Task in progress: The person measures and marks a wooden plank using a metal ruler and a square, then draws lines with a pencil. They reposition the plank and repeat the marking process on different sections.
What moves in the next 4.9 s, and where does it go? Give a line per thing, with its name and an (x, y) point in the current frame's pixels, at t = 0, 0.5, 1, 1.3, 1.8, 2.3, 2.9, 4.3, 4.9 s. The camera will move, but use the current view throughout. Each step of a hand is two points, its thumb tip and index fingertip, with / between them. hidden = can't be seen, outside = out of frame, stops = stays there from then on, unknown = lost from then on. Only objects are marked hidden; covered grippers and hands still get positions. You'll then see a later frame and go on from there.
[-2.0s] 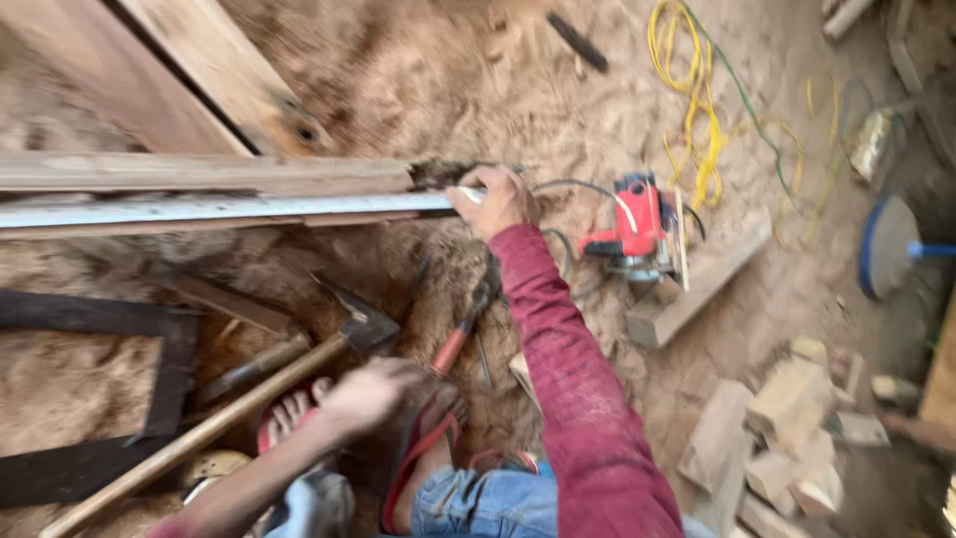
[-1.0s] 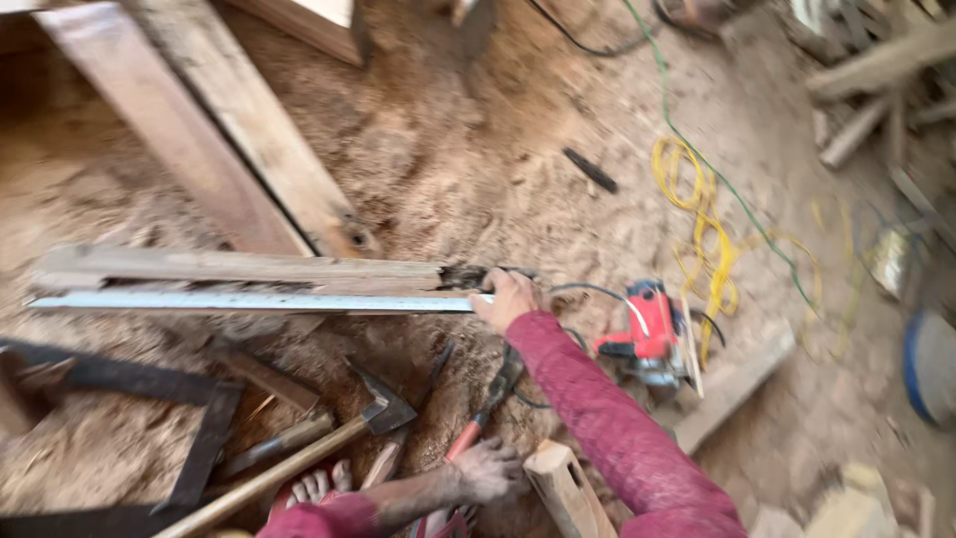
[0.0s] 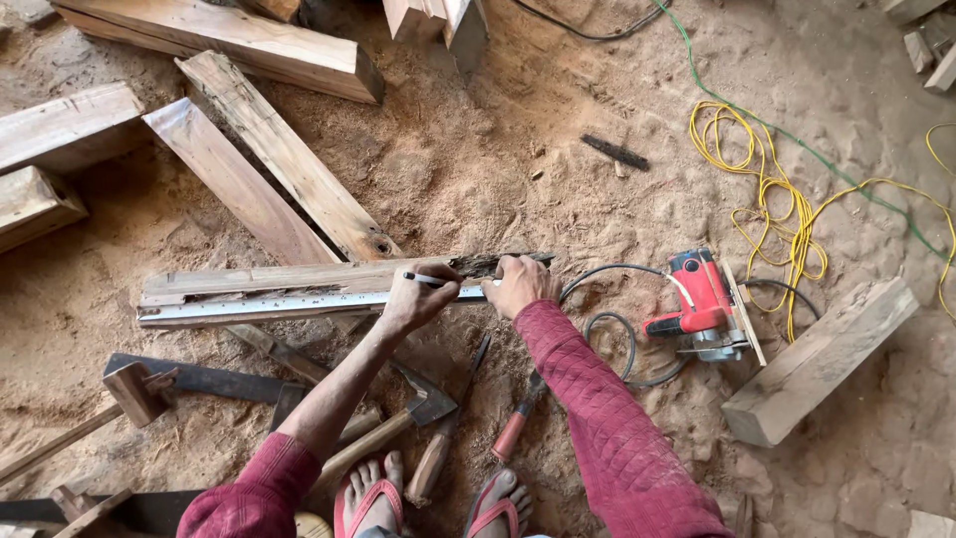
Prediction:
weathered wooden plank with a rotten dark end: (341, 279) (341, 279) (341, 279) (341, 279) (341, 279) (450, 269) (469, 249) stops
blue tape measure with a metal blade: (314, 303) (313, 307) (316, 306) (318, 338) hidden hidden (467, 358) (412, 291) (414, 292)
light blue marking pen: (426, 278) (428, 282) (427, 282) (377, 315) (212, 378) (297, 358) (381, 386) (328, 291) (330, 292)
left hand: (457, 283)/(461, 280) (459, 282)/(462, 281) (460, 276)/(462, 275) (417, 299)/(418, 290) (200, 329)/(193, 323) (324, 333)/(292, 313) (398, 363)/(391, 352) (357, 290)/(359, 286) (355, 285)/(357, 283)
right hand: (488, 286)/(506, 280) (491, 288)/(508, 284) (489, 290)/(507, 284) (485, 318)/(504, 308) (542, 379)/(563, 366) (541, 363)/(548, 343) (470, 352)/(460, 340) (439, 284)/(456, 285) (438, 286)/(456, 286)

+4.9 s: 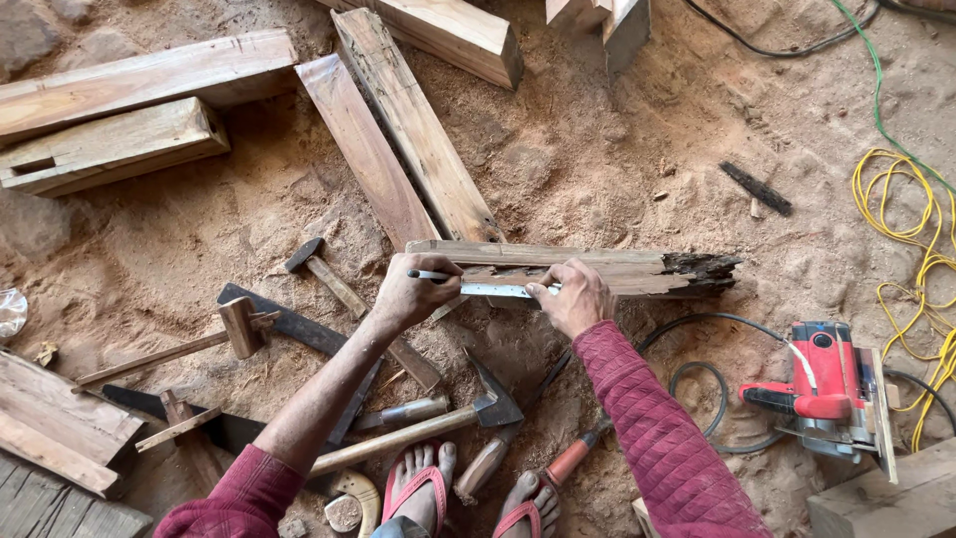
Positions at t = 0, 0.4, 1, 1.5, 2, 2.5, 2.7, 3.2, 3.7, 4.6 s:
blue tape measure with a metal blade: (505, 290) (490, 290) (485, 288) (486, 290) (484, 271) (481, 275) (474, 276) (445, 283) (457, 280) (440, 279)
light blue marking pen: (429, 275) (394, 263) (384, 272) (387, 271) (399, 274) (396, 280) (392, 282) (373, 279) (403, 267) (368, 288)
left hand: (454, 274)/(456, 272) (434, 264)/(437, 259) (414, 277)/(414, 275) (416, 275)/(415, 266) (417, 262)/(413, 248) (418, 268)/(410, 253) (415, 270)/(407, 253) (397, 266)/(398, 256) (423, 288)/(421, 273) (399, 288)/(398, 273)
right hand: (531, 290)/(548, 295) (531, 288)/(549, 292) (533, 289)/(550, 294) (534, 286)/(551, 284) (533, 270)/(544, 274) (528, 270)/(538, 275) (524, 273)/(535, 278) (487, 277)/(498, 282) (481, 277)/(496, 281) (488, 275)/(475, 270)

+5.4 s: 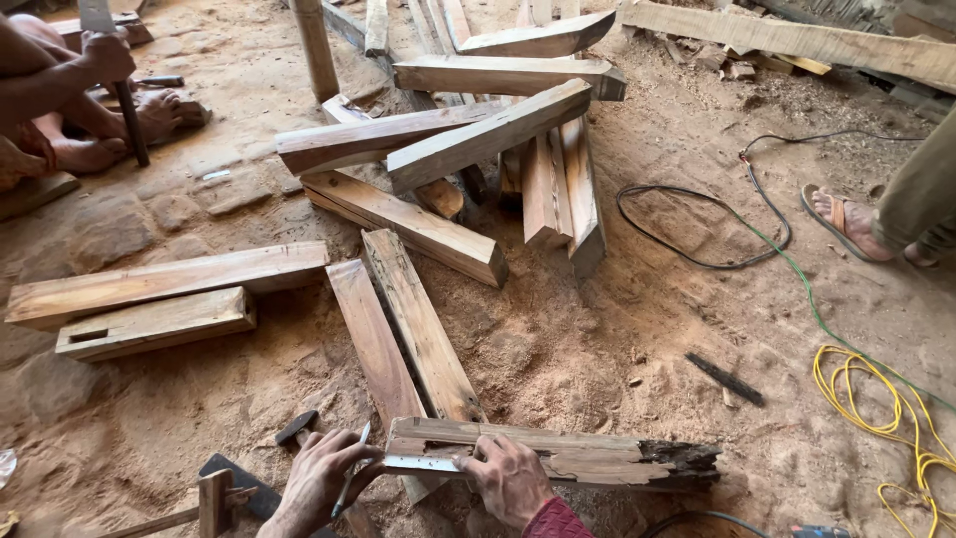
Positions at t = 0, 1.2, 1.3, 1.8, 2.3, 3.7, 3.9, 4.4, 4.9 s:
blue tape measure with a metal blade: (423, 463) (437, 447) (441, 447) (434, 454) (437, 455) (437, 457) (442, 459) stops
light blue marking pen: (351, 469) (378, 450) (379, 449) (363, 457) (363, 462) (355, 461) (369, 448) (378, 445) (381, 447)
left hand: (381, 471)/(382, 452) (399, 454)/(396, 442) (400, 449)/(397, 439) (389, 467)/(381, 441) (387, 461)/(384, 450) (384, 435)/(395, 414) (400, 436)/(404, 437) (404, 452)/(404, 451) (405, 454)/(402, 452)
right hand: (467, 461)/(459, 459) (476, 444)/(466, 447) (475, 442)/(466, 446) (479, 448)/(469, 450) (481, 449)/(471, 453) (481, 459)/(465, 455) (482, 461)/(466, 458) (495, 460)/(469, 458) (490, 463)/(466, 459)

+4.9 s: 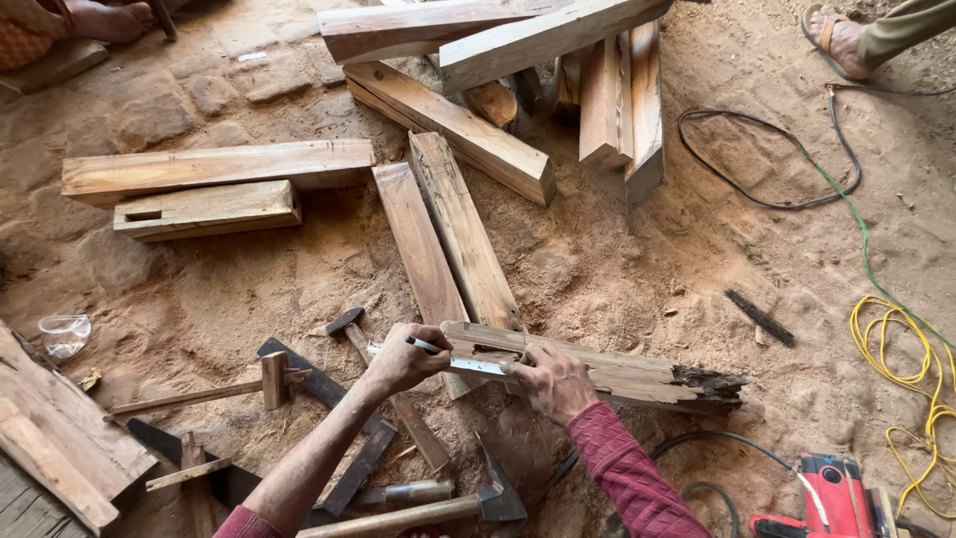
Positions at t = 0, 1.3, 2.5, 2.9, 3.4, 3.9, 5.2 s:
blue tape measure with a metal blade: (481, 366) hidden (593, 480) stops
light blue marking pen: (426, 345) (331, 451) (429, 475) (454, 472) (385, 408) (434, 378) (482, 372)
dark metal try square: (323, 389) (323, 389) (496, 397) (503, 389) (497, 392) stops
left hand: (448, 354)/(445, 352) (361, 442)/(339, 427) (464, 465)/(457, 447) (485, 461)/(479, 450) (409, 390)/(405, 372) (454, 353)/(454, 347) (486, 390)/(477, 396)
right hand: (524, 370)/(502, 364) (570, 487)/(583, 465) (556, 367)/(566, 353) (527, 337)/(529, 307) (521, 347)/(526, 312) stops

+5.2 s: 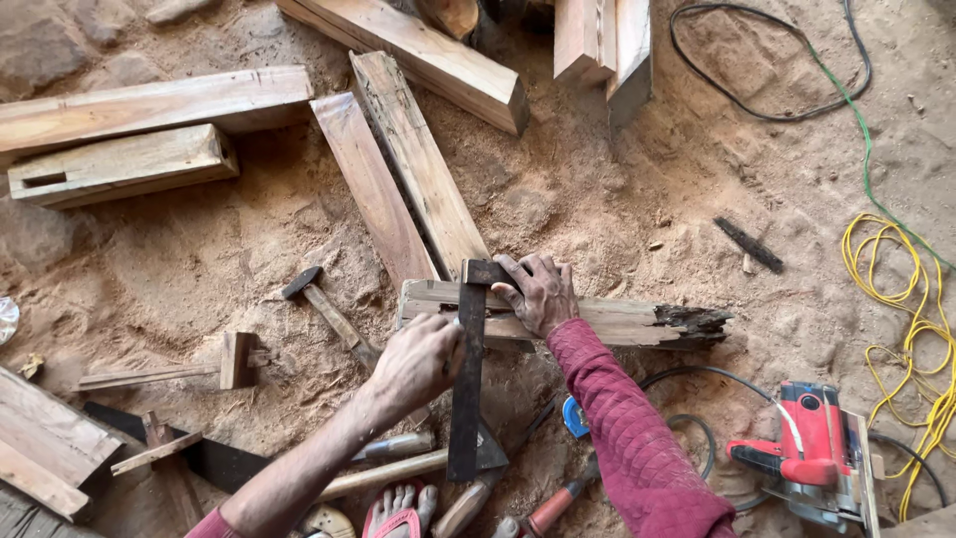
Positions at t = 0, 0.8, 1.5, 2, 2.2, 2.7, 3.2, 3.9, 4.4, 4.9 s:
light blue marking pen: (454, 324) (373, 357) (372, 351) (386, 330) (383, 330) (405, 305) (396, 336) (428, 372) (448, 394) (614, 427)
dark metal try square: (471, 351) (440, 346) (438, 342) (439, 343) (442, 342) (442, 344) (435, 344) (526, 321) (529, 375) (560, 364)
left hand: (459, 343)/(451, 349) (388, 355)/(382, 333) (387, 344)/(380, 319) (400, 317)/(394, 293) (398, 319)/(393, 296) (419, 299)/(416, 278) (400, 367)/(408, 334) (418, 356)/(441, 371) (469, 419)/(465, 396) (523, 332)/(527, 293)
right hand: (492, 287)/(499, 253) (463, 283)/(469, 244) (467, 276)/(463, 236) (463, 277)/(473, 245) (465, 278)/(476, 247) (466, 277)/(477, 247) (457, 280)/(468, 247) (437, 355)/(437, 375) (475, 434)/(463, 421) (605, 448)/(599, 432)

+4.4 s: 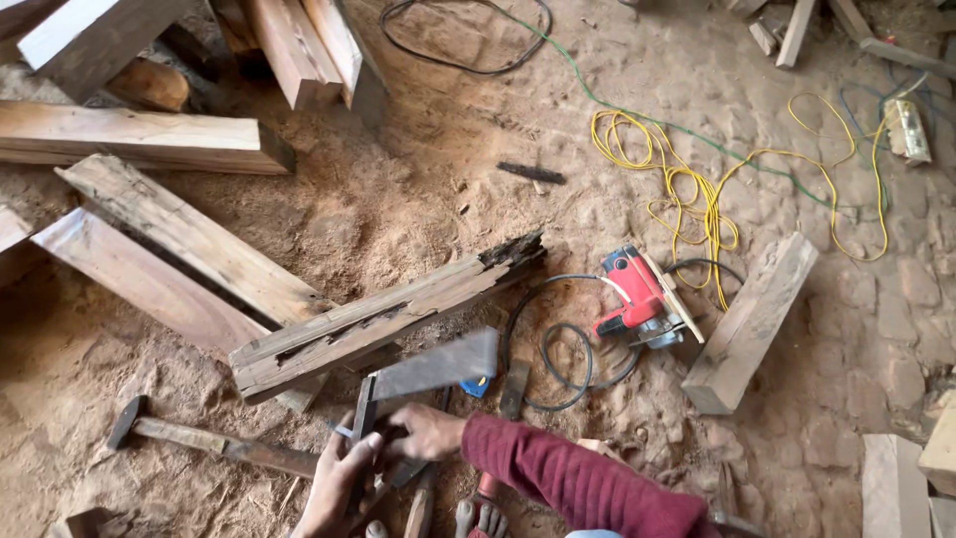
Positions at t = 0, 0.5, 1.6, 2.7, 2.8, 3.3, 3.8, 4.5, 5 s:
weathered wooden plank with a rotten dark end: (388, 315) (388, 315) (390, 325) (384, 329) (383, 331) (382, 331) (396, 314) (418, 307) (411, 283)
light blue marking pen: (344, 432) (504, 370) (562, 313) (507, 295) (510, 302) (553, 329) (422, 289) (408, 300) (412, 264)
dark metal try square: (418, 372) (439, 344) (483, 315) (490, 310) (490, 311) (482, 311) (206, 322) (170, 448) (238, 392)
left hand: (373, 440)/(364, 424) (378, 336)/(367, 303) (420, 285)/(439, 261) (429, 285)/(445, 257) (429, 288)/(444, 257) (412, 276)/(440, 253) (123, 415)/(111, 401) outside/(161, 534) (247, 496)/(252, 478)
right hand: (389, 451)/(375, 447) (506, 391)/(496, 381) (555, 320)/(553, 314) (493, 291)/(498, 292) (496, 296)/(501, 298) (540, 326)/(541, 325) (429, 314)/(425, 280) (429, 324)/(400, 280) (431, 304)/(409, 265)

